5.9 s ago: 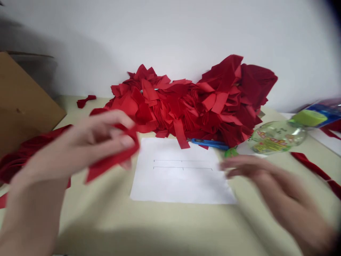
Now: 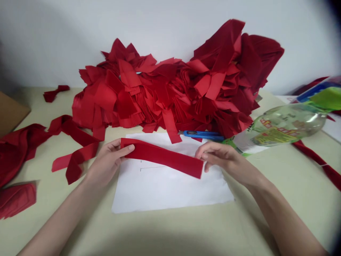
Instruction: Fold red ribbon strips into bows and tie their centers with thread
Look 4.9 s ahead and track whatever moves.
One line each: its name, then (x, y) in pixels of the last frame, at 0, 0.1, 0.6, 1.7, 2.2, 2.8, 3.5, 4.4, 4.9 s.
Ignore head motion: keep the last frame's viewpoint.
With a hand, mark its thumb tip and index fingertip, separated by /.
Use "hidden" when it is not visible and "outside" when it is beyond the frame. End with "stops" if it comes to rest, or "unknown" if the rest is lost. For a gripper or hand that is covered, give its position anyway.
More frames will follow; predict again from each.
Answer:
red ribbon strip: (163, 156) (156, 156) (162, 153) (175, 154) (176, 154) (177, 151) (175, 151) (162, 156) (168, 176)
left hand: (137, 145)/(134, 145) (137, 145)/(136, 144) (136, 145)/(133, 145) (145, 155)/(140, 161) (144, 153)/(138, 160) (142, 152)/(139, 157) (140, 150)/(136, 156) (143, 154)/(137, 163) (172, 196)/(158, 194)
right hand: (201, 153)/(197, 156) (196, 162)/(188, 161) (196, 150)/(192, 148) (205, 149)/(206, 149) (209, 147)/(210, 147) (214, 140)/(216, 144) (212, 141)/(215, 148) (195, 154)/(194, 156) (164, 200)/(165, 188)

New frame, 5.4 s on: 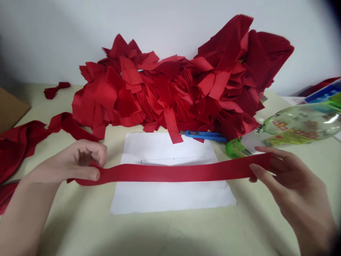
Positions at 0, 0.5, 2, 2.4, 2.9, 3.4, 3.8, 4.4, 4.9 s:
red ribbon strip: (175, 174) (178, 177) (191, 174) stops
left hand: (102, 172)/(95, 169) (108, 175)/(101, 174) (158, 183)/(163, 182) (159, 186)/(167, 181) (184, 210)/(181, 187) (185, 212)/(179, 183) (184, 216)/(178, 182) (181, 215)/(177, 181) (180, 214)/(178, 181)
right hand: (248, 165)/(255, 147) (249, 167)/(260, 151) (231, 171)/(236, 155) (230, 171)/(236, 155) (231, 172)/(236, 156) (231, 172)/(238, 156) (232, 173)/(237, 157) (234, 172)/(240, 156) (234, 172)/(239, 155)

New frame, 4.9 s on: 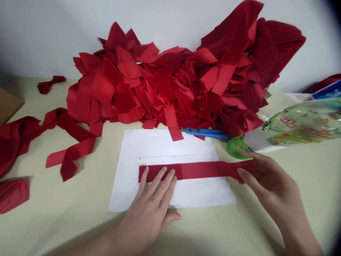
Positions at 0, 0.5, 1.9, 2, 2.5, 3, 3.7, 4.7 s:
red ribbon strip: (190, 171) (189, 171) (177, 172) stops
left hand: (180, 213)/(178, 180) (179, 213)/(178, 180) (178, 208)/(178, 179) stops
right hand: (236, 170)/(242, 154) (227, 171)/(228, 151) (209, 168)/(215, 170) (208, 168)/(215, 170) (206, 168)/(213, 169) (206, 165)/(208, 159) (206, 165)/(211, 167) (208, 163)/(206, 162)

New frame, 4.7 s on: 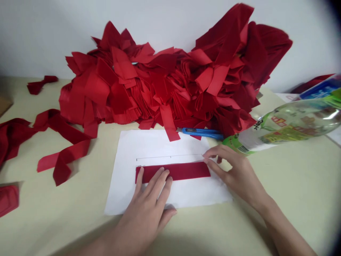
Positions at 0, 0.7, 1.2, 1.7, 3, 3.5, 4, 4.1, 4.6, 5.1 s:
left hand: (175, 207)/(173, 179) (165, 164)/(169, 172) (165, 164)/(166, 171) (169, 167)/(171, 169) (167, 175)/(171, 182) (167, 171)/(171, 180) (165, 167)/(170, 175) (165, 167)/(169, 175) (164, 166)/(167, 173) (164, 165)/(165, 171)
right hand: (204, 162)/(202, 161) (182, 184)/(176, 187) (180, 170)/(174, 169) (175, 166)/(175, 170) (176, 177)/(175, 180) (178, 172)/(174, 177) (178, 167)/(175, 171) (178, 166)/(176, 171) (177, 166)/(177, 169) (176, 164)/(174, 165)

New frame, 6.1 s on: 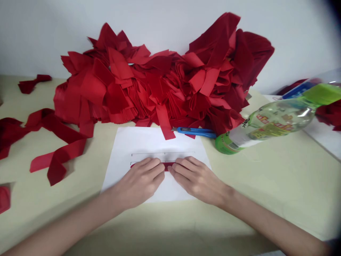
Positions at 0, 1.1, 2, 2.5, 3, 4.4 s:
left hand: (157, 173)/(159, 180) (163, 168)/(161, 173) (165, 166)/(163, 172) (163, 169)/(161, 173) (160, 177)/(161, 181) (171, 166)/(177, 165)
right hand: (175, 174)/(171, 171) (171, 167)/(172, 168) (171, 167)/(174, 168) (171, 169)/(174, 170) (174, 179)/(173, 177) (173, 165)/(168, 176)

